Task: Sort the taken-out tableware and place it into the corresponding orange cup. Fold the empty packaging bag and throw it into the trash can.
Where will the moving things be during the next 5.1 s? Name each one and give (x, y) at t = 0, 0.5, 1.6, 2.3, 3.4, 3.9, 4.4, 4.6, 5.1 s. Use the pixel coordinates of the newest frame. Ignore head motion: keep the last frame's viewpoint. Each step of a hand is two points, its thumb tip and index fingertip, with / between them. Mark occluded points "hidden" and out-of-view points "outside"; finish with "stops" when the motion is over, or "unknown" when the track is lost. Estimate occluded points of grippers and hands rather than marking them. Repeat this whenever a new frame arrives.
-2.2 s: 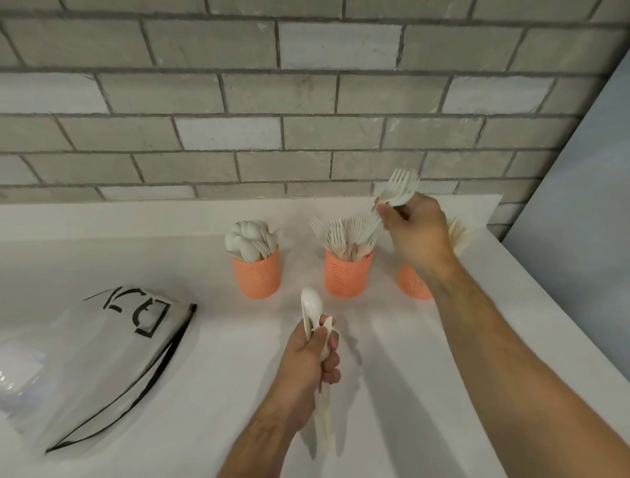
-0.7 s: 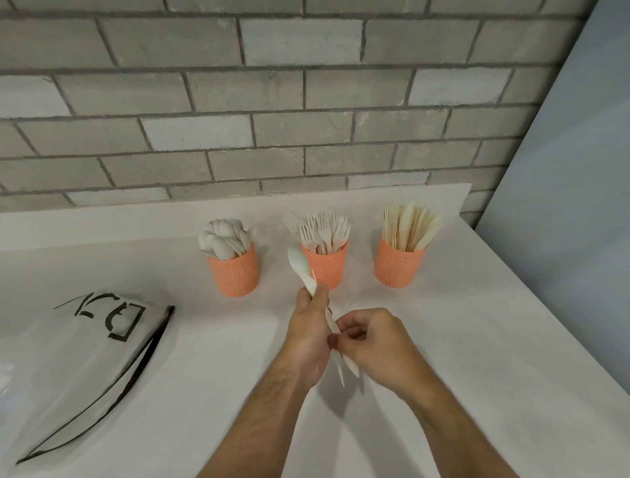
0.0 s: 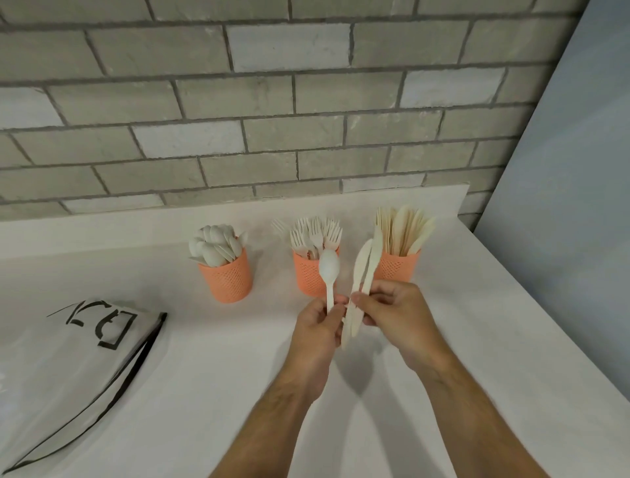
white plastic spoon: (330, 279) (345, 272) (331, 285) (249, 194) hidden hidden hidden hidden hidden
translucent zip packaging bag: (67, 376) (67, 376) (67, 376) (67, 376) (67, 376) (67, 376) (73, 369) (123, 343) (252, 372)
left hand: (342, 302)/(353, 301) (357, 293)/(363, 293) (330, 304)/(341, 309) (220, 297)/(205, 276) (212, 291)/(201, 262) (154, 361)/(158, 338) (62, 442)/(79, 398) (30, 438)/(57, 391) (217, 460)/(187, 376)
right hand: (354, 295)/(348, 293) (360, 289)/(353, 292) (386, 259)/(384, 252) (249, 200)/(248, 204) (234, 227)/(231, 232) (175, 293)/(155, 292) (148, 319)/(145, 318) (170, 305)/(168, 303) (282, 278)/(287, 272)

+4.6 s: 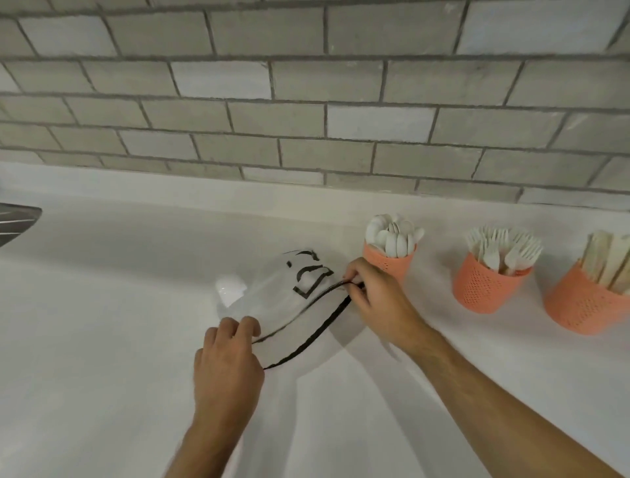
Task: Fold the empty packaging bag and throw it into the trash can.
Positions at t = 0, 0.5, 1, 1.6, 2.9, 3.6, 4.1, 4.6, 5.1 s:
translucent zip packaging bag: (285, 307) (444, 382) (581, 397) (496, 358) (525, 350) (502, 334) (536, 303) (530, 327) (510, 448)
left hand: (232, 373)/(253, 339) outside/(473, 384) outside (457, 229)/(472, 239) (454, 331)/(450, 300) (471, 375)/(474, 280) (484, 346)/(480, 273) (414, 376)/(446, 286) outside/(414, 421)
right hand: (349, 286)/(348, 284) (522, 294)/(540, 290) outside outside outside outside outside outside outside

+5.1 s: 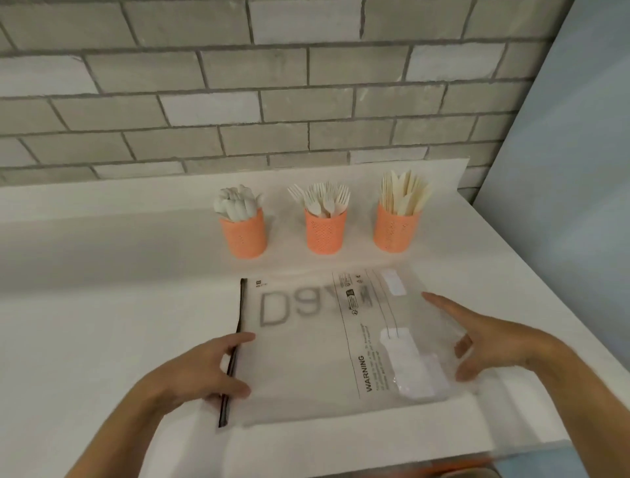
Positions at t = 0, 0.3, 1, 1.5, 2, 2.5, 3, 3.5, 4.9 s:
translucent zip packaging bag: (340, 343) (335, 348) (340, 347) (347, 337) (313, 351) (291, 354) (268, 371) (270, 374) (269, 380)
left hand: (248, 395)/(258, 342) (298, 339)/(282, 316) (339, 335)/(312, 301) (362, 348)/(340, 305) (293, 302)/(298, 275) (249, 327)/(263, 299) (228, 339)/(242, 312) (221, 335)/(241, 318) (249, 347)/(202, 328)
right hand: (459, 388)/(418, 302) (364, 331)/(365, 291) (430, 348)/(448, 345) (414, 298)/(399, 288) (314, 316)/(303, 301) (343, 301)/(335, 282) (289, 293)/(292, 292) (285, 298)/(282, 276) (288, 366)/(284, 342)

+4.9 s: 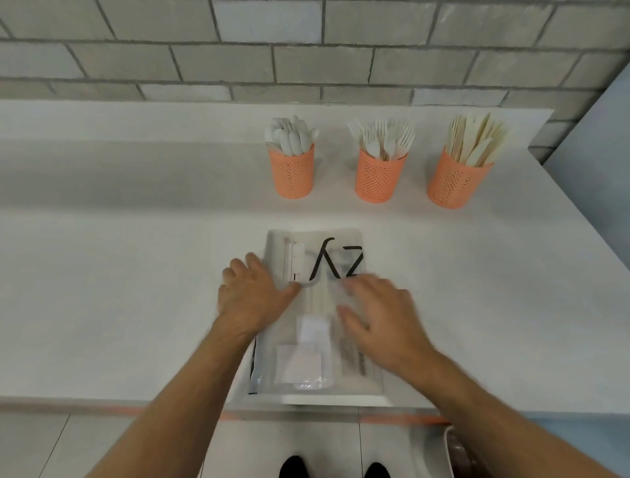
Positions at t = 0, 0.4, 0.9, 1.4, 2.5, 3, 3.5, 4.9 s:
translucent zip packaging bag: (315, 315) (323, 304) (367, 277) (400, 292) (414, 230) (420, 250) (414, 243) (499, 291)
left hand: (295, 283)/(249, 260) (302, 284)/(301, 280) (340, 278)/(350, 262) (317, 261)/(331, 264) (381, 227)/(388, 214) (349, 226)/(383, 229) (381, 227)/(400, 206) (461, 325)/(485, 259)
right hand: (339, 304)/(333, 281) (356, 294)/(358, 292) (394, 272)/(381, 263) (433, 258)/(433, 257) (424, 229)/(402, 207) (436, 226)/(437, 224) (473, 214)/(452, 202) (537, 302)/(532, 268)

